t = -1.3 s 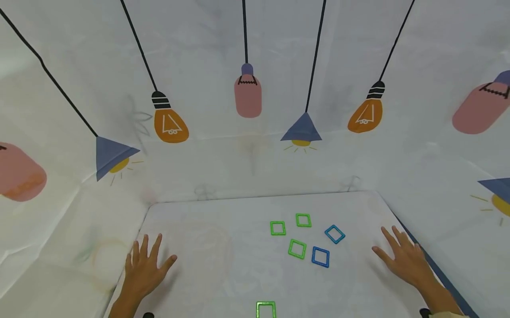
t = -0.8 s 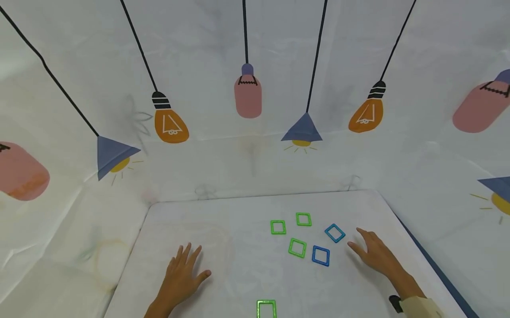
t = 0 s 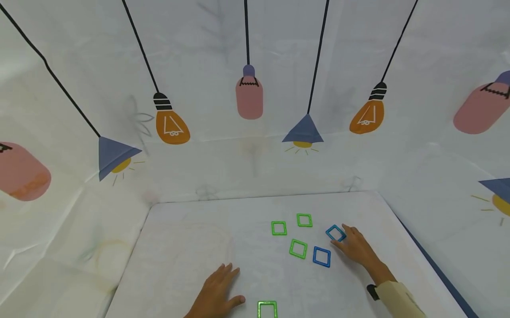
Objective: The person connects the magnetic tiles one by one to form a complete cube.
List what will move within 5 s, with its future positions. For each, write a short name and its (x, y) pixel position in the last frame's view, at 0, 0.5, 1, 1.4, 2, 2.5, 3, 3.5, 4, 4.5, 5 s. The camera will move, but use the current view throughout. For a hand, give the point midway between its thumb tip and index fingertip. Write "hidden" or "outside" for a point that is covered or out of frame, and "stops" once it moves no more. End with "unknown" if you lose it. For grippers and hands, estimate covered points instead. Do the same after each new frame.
green square magnetic tile: (268, 312) (268, 312) (268, 312) (268, 312) (268, 312) (270, 311) (271, 307) (271, 303) stops
blue square magnetic tile: (336, 234) (336, 233) (334, 233) (334, 234) (330, 233) (315, 237) (309, 242) (297, 260) (285, 273) (277, 285) (273, 287)
left hand: (241, 288) (257, 303) (261, 310) (262, 314) (263, 316) (265, 315) (265, 310) stops
right hand: (342, 237) (339, 236) (339, 238) (339, 239) (330, 233) (319, 238) (313, 246) (298, 269) (287, 284) (278, 296) (275, 296)

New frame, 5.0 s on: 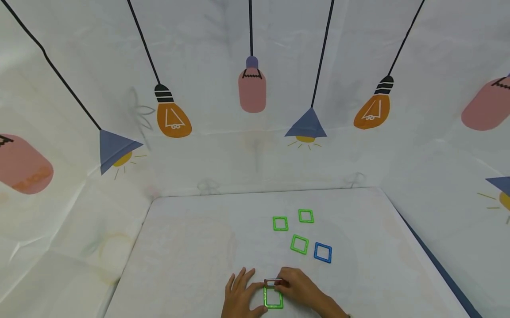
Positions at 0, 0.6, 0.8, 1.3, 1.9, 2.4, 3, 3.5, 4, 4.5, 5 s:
left hand: (267, 302) (267, 302) (267, 302) (268, 302) (268, 300) (273, 292) (268, 294) (267, 297) stops
right hand: (275, 292) (274, 292) (273, 293) (273, 292) (274, 292) (273, 292) (276, 286) (322, 254) (324, 261) (329, 253) (332, 260)

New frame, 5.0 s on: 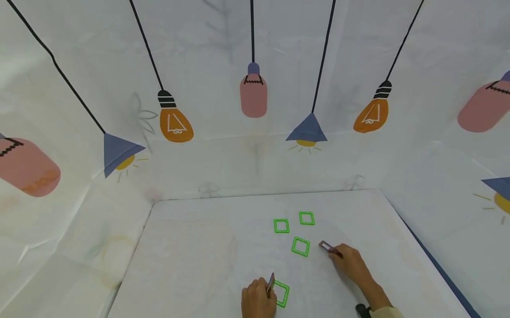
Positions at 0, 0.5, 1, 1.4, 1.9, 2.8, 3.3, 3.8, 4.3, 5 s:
blue square magnetic tile: (330, 249) (306, 260) (286, 275) (284, 278) (284, 278) (284, 279) (283, 278) (283, 278) stops
left hand: (270, 298) (271, 297) (271, 297) (271, 297) (271, 297) (272, 296) (272, 296) (272, 295) (268, 291) (275, 286)
right hand: (333, 259) (309, 272) (287, 287) (285, 291) (286, 291) (289, 289) (286, 289) (285, 288) (283, 289) (281, 286)

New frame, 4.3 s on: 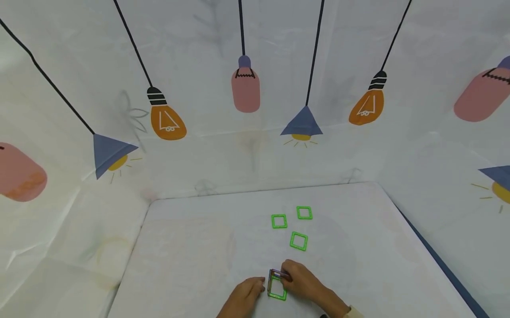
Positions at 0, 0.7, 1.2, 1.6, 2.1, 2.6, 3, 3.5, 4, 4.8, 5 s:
blue square magnetic tile: (269, 283) (270, 287) (274, 287) (279, 288) stops
green square magnetic tile: (298, 241) (298, 241) (298, 241) (298, 241) (298, 241) (299, 244) (297, 249) (289, 259) (283, 265) stops
left hand: (266, 288) (273, 283) (272, 287) (275, 290) stops
right hand: (282, 285) (279, 282) (293, 267) (306, 242) (304, 246) (302, 254) (301, 257) (291, 268) (285, 273) stops

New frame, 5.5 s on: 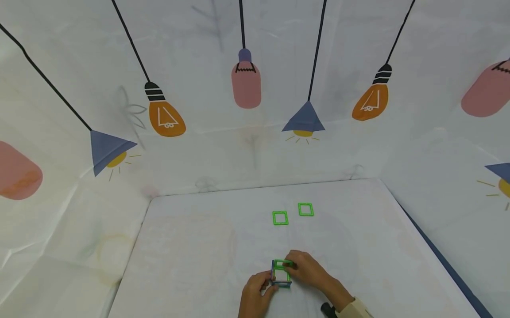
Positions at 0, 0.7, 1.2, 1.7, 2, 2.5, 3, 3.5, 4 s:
blue square magnetic tile: (281, 284) (281, 284) (281, 285) (283, 286) (288, 287) (289, 274) stops
blue square magnetic tile: (273, 272) (273, 272) (273, 273) (273, 277) (275, 281) (279, 282) stops
green square magnetic tile: (282, 264) (282, 264) (283, 265) (281, 267) (282, 267) (272, 268) stops
left hand: (278, 286) (270, 276) (277, 267) (275, 270) (275, 275) (273, 282) stops
right hand: (285, 273) (286, 273) (285, 274) (284, 274) (284, 273) (290, 253) (288, 219) (286, 220) (289, 228)

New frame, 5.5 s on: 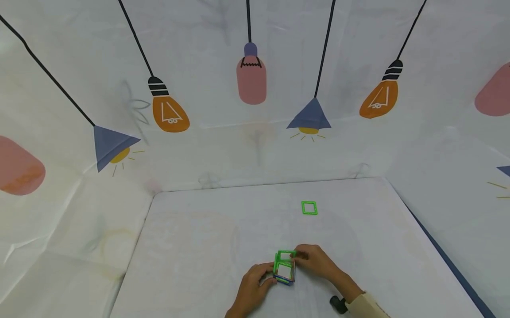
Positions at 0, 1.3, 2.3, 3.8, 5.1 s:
green square magnetic tile: (309, 208) (309, 208) (309, 208) (309, 208) (306, 223)
right hand: (293, 263) (294, 268) (290, 265) (315, 210) (309, 227)

